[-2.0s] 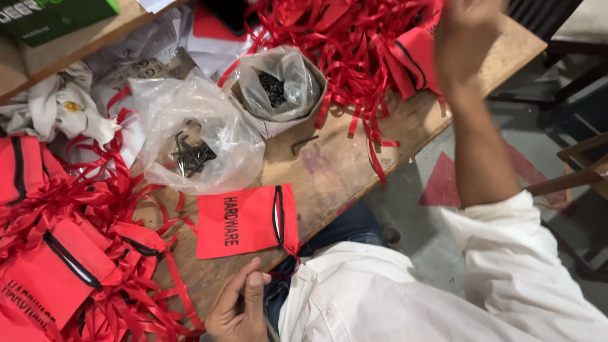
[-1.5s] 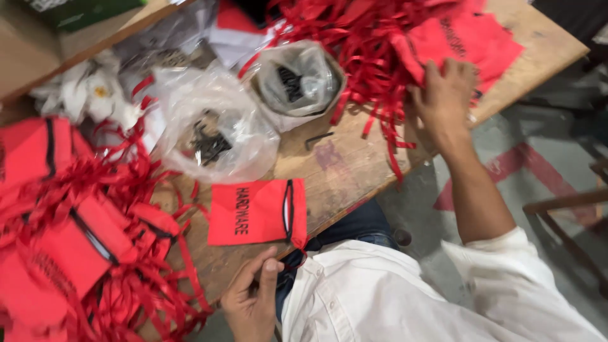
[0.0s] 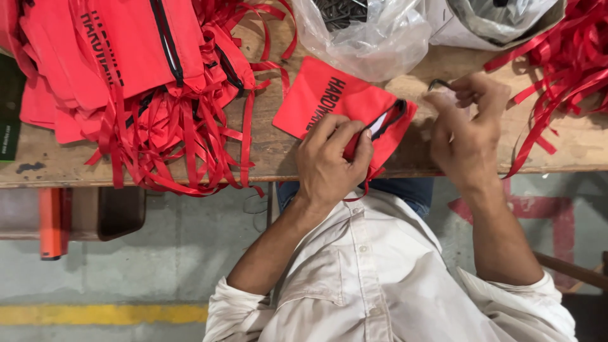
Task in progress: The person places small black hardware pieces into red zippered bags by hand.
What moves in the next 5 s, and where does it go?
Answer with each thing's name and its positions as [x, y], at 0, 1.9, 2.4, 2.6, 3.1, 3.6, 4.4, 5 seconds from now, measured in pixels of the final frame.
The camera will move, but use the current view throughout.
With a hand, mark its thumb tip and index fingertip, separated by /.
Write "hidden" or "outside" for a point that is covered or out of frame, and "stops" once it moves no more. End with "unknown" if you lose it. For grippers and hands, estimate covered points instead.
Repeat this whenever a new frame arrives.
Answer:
red HARDWARE zipper bag: [342, 114] [332, 105] [332, 107] [330, 105] [328, 114] [324, 109] stops
handful of small black screws: hidden hidden hidden hidden hidden outside [450, 81] [451, 81]
left hand: [367, 131]/[361, 126] [356, 131]/[353, 121] [361, 134]/[358, 123] [362, 136]/[358, 125] [364, 143]/[362, 132] [357, 116]/[371, 90] [428, 64]/[448, 44] [419, 57]/[433, 77]

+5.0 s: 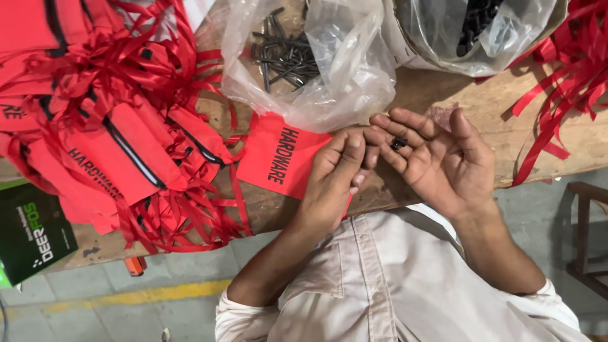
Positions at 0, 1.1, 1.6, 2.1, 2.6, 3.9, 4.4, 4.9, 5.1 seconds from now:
handful of small black screws: [398, 143] [383, 147] [388, 147] [386, 150] [384, 152] hidden hidden [393, 149] [390, 150]
left hand: [351, 137]/[375, 145] [377, 155]/[379, 132] [353, 156]/[367, 151] [373, 161]/[374, 127] [363, 171]/[361, 150] [454, 42]/[469, 49] [427, 57]/[455, 41] [321, 176]/[334, 176] [305, 176]/[317, 175]
right hand: [461, 110]/[394, 114] [427, 121]/[382, 130] [450, 118]/[384, 123] [445, 121]/[379, 131] [445, 121]/[378, 135] [449, 128]/[387, 136] [476, 128]/[409, 127] [417, 152]/[393, 129] [407, 157]/[389, 131]

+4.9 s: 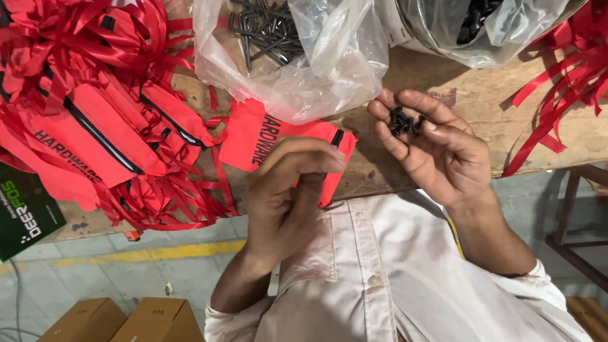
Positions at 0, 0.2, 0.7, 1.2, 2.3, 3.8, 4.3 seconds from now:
red HARDWARE zipper bag: [283, 147] [283, 147] [283, 147] [283, 147] [273, 142] [301, 131] [290, 136]
handful of small black screws: [404, 122] [401, 121] [401, 125] [395, 124] [347, 163] hidden hidden
left hand: [317, 162]/[333, 164] [300, 159]/[313, 161] [297, 156]/[309, 156] [296, 154]/[310, 155] [307, 163]/[301, 154] [316, 187]/[317, 167] [323, 197]/[310, 167]
right hand: [433, 126]/[406, 97] [420, 130]/[401, 98] [399, 140]/[397, 100] [400, 134]/[392, 103] [384, 131]/[336, 144] [350, 191]/[337, 166] [347, 182]/[338, 175]

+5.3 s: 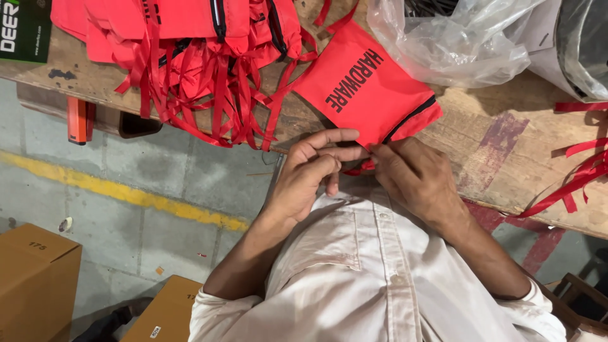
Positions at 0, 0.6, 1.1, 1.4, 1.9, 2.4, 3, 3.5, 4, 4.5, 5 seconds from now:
red HARDWARE zipper bag: [366, 90] [359, 91] [363, 106] [452, 158] hidden hidden hidden hidden hidden hidden hidden
red HARDWARE zipper bag: [275, 28] [275, 28] [275, 28] [275, 28] [275, 28] [275, 28] [275, 28] [275, 28] [85, 122] [41, 169] outside
red HARDWARE zipper bag: [181, 11] [181, 11] [181, 11] [181, 11] [181, 11] [181, 11] [181, 11] [181, 11] [111, 8] [133, 30] [336, 80]
left hand: [335, 161]/[353, 135] [370, 166]/[367, 145] [351, 175]/[351, 142] [328, 166]/[357, 144] [387, 140]/[399, 128] [393, 119]/[398, 101] [294, 77]/[286, 60] [211, 39]/[170, 22] [43, 167]/[32, 175] [9, 223]/[3, 230] [9, 202]/outside
right hand: [378, 162]/[374, 143] [374, 167]/[379, 154] [463, 126]/[469, 95] [508, 170]/[519, 133] unknown

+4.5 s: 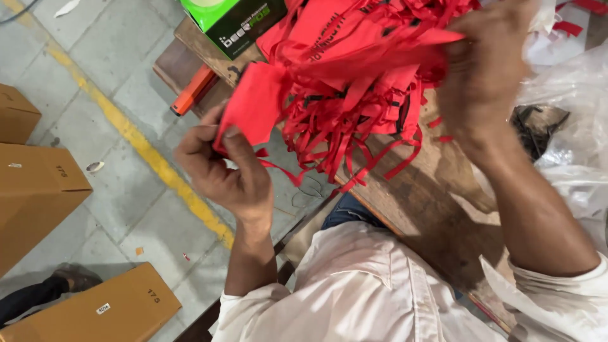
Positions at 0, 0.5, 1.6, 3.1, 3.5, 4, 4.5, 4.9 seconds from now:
red HARDWARE zipper bag: [255, 105] [320, 54] [473, 151] [488, 147] [492, 146] [509, 131] [499, 136] [500, 131]
red HARDWARE zipper bag: [380, 55] [482, 153] outside stops
left hand: [231, 128]/[216, 130] [327, 118]/[301, 120] [502, 203]/[499, 179] [501, 184]/[501, 174] [505, 185]/[507, 175] [512, 174]/[511, 163] [497, 182]/[515, 169] [512, 193]/[511, 174]
right hand: [466, 42]/[458, 32] [531, 210]/[521, 192] [595, 98]/[589, 85] [502, 206]/[514, 186] [507, 200]/[520, 188] outside/[607, 103] [606, 118]/[602, 106] outside

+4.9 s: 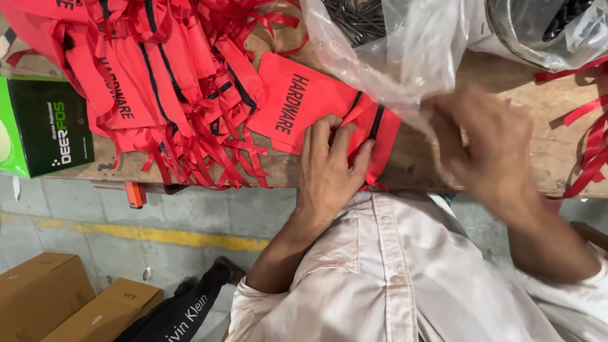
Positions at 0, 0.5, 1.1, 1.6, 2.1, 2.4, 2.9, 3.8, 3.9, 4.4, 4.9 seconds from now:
red HARDWARE zipper bag: [312, 105] [311, 107] [317, 114] [311, 116] [310, 116] [314, 115] [320, 129] stops
red HARDWARE zipper bag: [375, 138] [389, 143] [397, 150] [386, 152] [379, 154] [381, 147] [393, 156] stops
left hand: [368, 143]/[352, 129] [367, 142]/[359, 140] [363, 143]/[355, 139] [363, 141]/[352, 138] [364, 143]/[353, 140] [368, 148]/[361, 141] [379, 149]/[384, 138] [383, 161]/[385, 148] [382, 162]/[382, 148] [372, 139]/[407, 124] [357, 101]/[410, 92]
right hand: [436, 109]/[433, 107] [425, 150]/[426, 142] [381, 126]/[379, 120] [385, 141]/[377, 115] [391, 158]/[384, 107] [402, 161]/[385, 132] outside [605, 7]/outside outside outside/[602, 6] [431, 110]/[415, 95]

